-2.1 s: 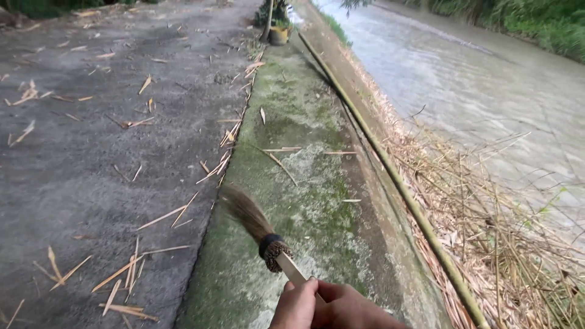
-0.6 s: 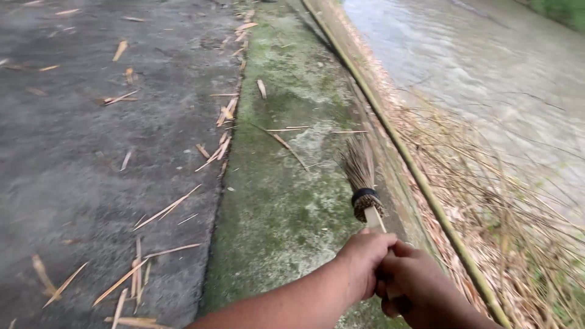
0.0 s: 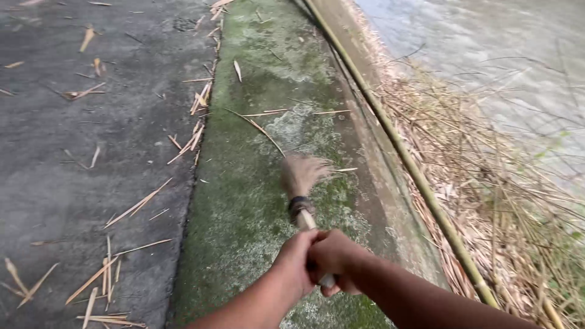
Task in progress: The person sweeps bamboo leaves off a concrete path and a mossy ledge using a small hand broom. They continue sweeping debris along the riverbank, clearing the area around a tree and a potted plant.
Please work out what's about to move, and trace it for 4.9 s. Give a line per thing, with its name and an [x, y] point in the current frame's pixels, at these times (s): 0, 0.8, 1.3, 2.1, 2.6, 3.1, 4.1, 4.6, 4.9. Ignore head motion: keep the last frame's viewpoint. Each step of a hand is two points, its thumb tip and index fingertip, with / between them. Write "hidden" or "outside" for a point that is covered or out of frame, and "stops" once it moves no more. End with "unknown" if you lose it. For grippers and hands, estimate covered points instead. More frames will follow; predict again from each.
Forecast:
small hand broom with wooden handle: [301, 207] [341, 202] [326, 192] [347, 216] [294, 185] [292, 212] [235, 175] [313, 164] [282, 176]
left hand: [322, 231]/[330, 236] [355, 231]/[356, 243] [339, 234]/[319, 223] [353, 249]/[355, 245] [326, 213]/[321, 215] [313, 228]/[322, 233] [271, 187]/[284, 189] [349, 190]/[357, 202] [310, 195]/[317, 199]
right hand: [306, 256]/[303, 253] [333, 241]/[331, 243] [327, 258]/[327, 238] [341, 269]/[339, 251] [332, 249]/[322, 222] [315, 256]/[310, 245] [258, 202]/[252, 194] [310, 219]/[311, 207] [280, 210]/[279, 209]

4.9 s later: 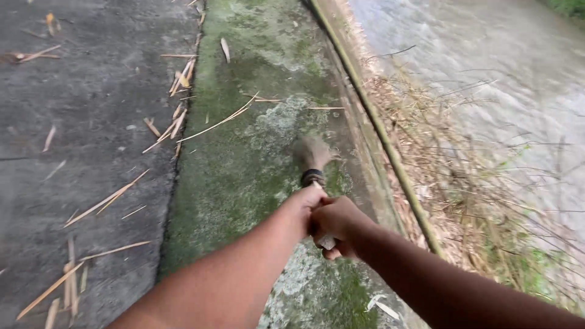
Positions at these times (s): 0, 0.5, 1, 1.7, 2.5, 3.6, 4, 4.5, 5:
small hand broom with wooden handle: [313, 178] [199, 190] [323, 145] [166, 170] [374, 134] [274, 135] [299, 157] [183, 146] [333, 140]
left hand: [336, 201]/[343, 206] [242, 197]/[255, 205] [337, 169]/[333, 175] [201, 182]/[195, 185] [374, 157]/[373, 163] [272, 168]/[271, 176] [295, 174]/[294, 181] [202, 171]/[200, 176] [332, 161]/[330, 168]
right hand: [314, 218]/[311, 215] [255, 247]/[240, 213] [376, 134]/[382, 139] [340, 159]/[346, 148] [389, 144]/[399, 140] [313, 128]/[324, 119] [323, 132]/[335, 126] [276, 126]/[287, 116] [332, 133]/[342, 122]

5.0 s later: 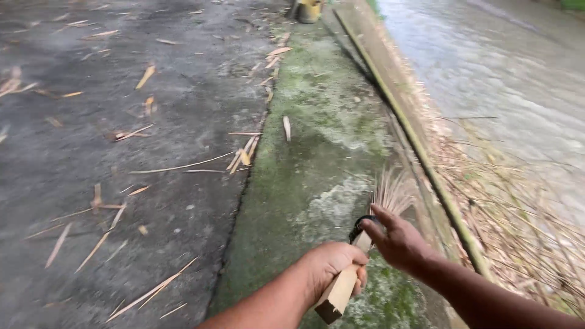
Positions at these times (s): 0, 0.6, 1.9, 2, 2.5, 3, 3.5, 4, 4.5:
small hand broom with wooden handle: [367, 228] [270, 219] [247, 178] [229, 181] [347, 190] [201, 189] [288, 163] [348, 171] [241, 166]
long thin curved bamboo twig: [183, 166] [183, 166] [183, 166] [183, 166] [183, 166] [160, 157] [212, 137] [212, 137] [203, 151]
left hand: [366, 256]/[363, 263] [271, 232]/[272, 238] [265, 194]/[263, 197] [251, 199]/[243, 205] [346, 211]/[345, 216] [222, 198]/[222, 203] [305, 184]/[303, 189] [350, 186]/[347, 191] [264, 173]/[262, 175]
right hand: [366, 223]/[377, 205] [399, 225]/[403, 210] [349, 198]/[348, 177] [348, 198]/[345, 175] [360, 195]/[361, 172] [318, 184]/[321, 160] [315, 161]/[320, 137] [355, 169]/[360, 152] [367, 162]/[370, 146]

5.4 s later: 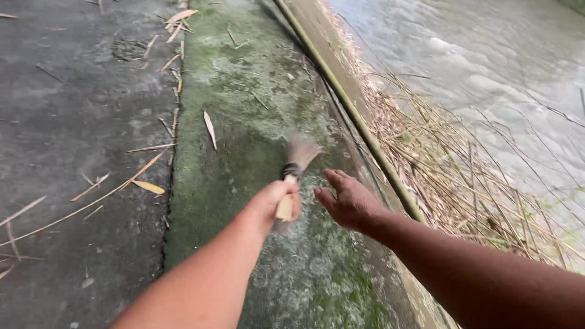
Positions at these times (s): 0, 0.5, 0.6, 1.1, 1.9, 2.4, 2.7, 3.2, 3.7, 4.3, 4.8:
small hand broom with wooden handle: [292, 172] [98, 221] [110, 214] [241, 230] [288, 169] [288, 186] [212, 180] [294, 139] [154, 166] [258, 117] [247, 134]
left hand: [296, 187]/[295, 193] [135, 229]/[138, 233] [153, 231]/[152, 239] [232, 252]/[238, 255] [291, 196]/[289, 201] [286, 201]/[285, 206] [230, 196]/[229, 200] [292, 165]/[289, 171] [164, 185]/[164, 190] [265, 143]/[265, 148] [246, 149]/[247, 157]
right hand: [318, 192]/[329, 171] [230, 197]/[241, 169] [231, 195]/[242, 167] [257, 186]/[269, 161] [304, 158]/[315, 135] [329, 153]/[333, 134] [322, 152]/[326, 135] [302, 144]/[315, 129] [231, 125]/[243, 110] [272, 106]/[282, 92] [314, 109]/[319, 100]

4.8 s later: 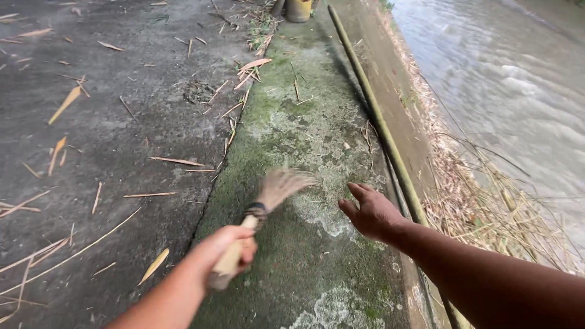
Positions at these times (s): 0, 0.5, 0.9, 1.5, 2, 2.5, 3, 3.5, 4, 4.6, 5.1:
small hand broom with wooden handle: [255, 213] [211, 204] [344, 197] [156, 191] [236, 199] [145, 198] [341, 172] [290, 181] [359, 152] [269, 156] [321, 143]
pale pointed bamboo leaf: [177, 161] [177, 161] [177, 161] [181, 176] [157, 175] stops
left hand: [250, 233]/[249, 243] [232, 242]/[229, 247] [346, 223]/[343, 229] [178, 208]/[178, 214] [237, 231]/[240, 242] [180, 223]/[179, 229] [344, 188]/[341, 197] [288, 202]/[290, 210] [359, 181]/[358, 185] [283, 182]/[280, 186] [323, 169]/[323, 177]
right hand: [340, 203]/[350, 185] [327, 177]/[339, 159] [352, 187]/[366, 170] [279, 169]/[290, 151] [266, 164]/[278, 144] [278, 145]/[289, 131] [318, 130]/[325, 114] [358, 151]/[361, 138] [368, 137]/[378, 125] [336, 137]/[344, 128] [331, 128]/[338, 119]

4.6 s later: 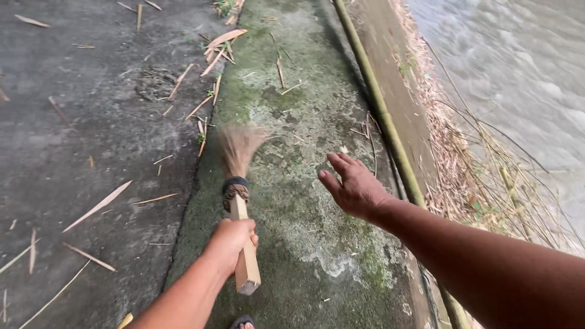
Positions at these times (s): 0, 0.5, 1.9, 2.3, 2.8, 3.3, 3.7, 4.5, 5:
small hand broom with wooden handle: [236, 191] [300, 179] [194, 180] [119, 181] [299, 145] [137, 155] [188, 120] [100, 150] [200, 92]
left hand: [255, 226]/[252, 228] [304, 218]/[305, 224] [200, 206]/[201, 211] [153, 204]/[156, 211] [298, 163]/[297, 169] [162, 174]/[163, 180] [210, 155]/[207, 160] [135, 159]/[136, 164] [230, 113]/[236, 118]
right hand: [321, 175]/[331, 154] [313, 165]/[323, 143] [269, 157]/[275, 137] [281, 131]/[284, 111] [291, 118]/[298, 102] [226, 116]/[233, 98] [240, 108]/[249, 86] [190, 125]/[206, 126] [222, 128]/[220, 133]

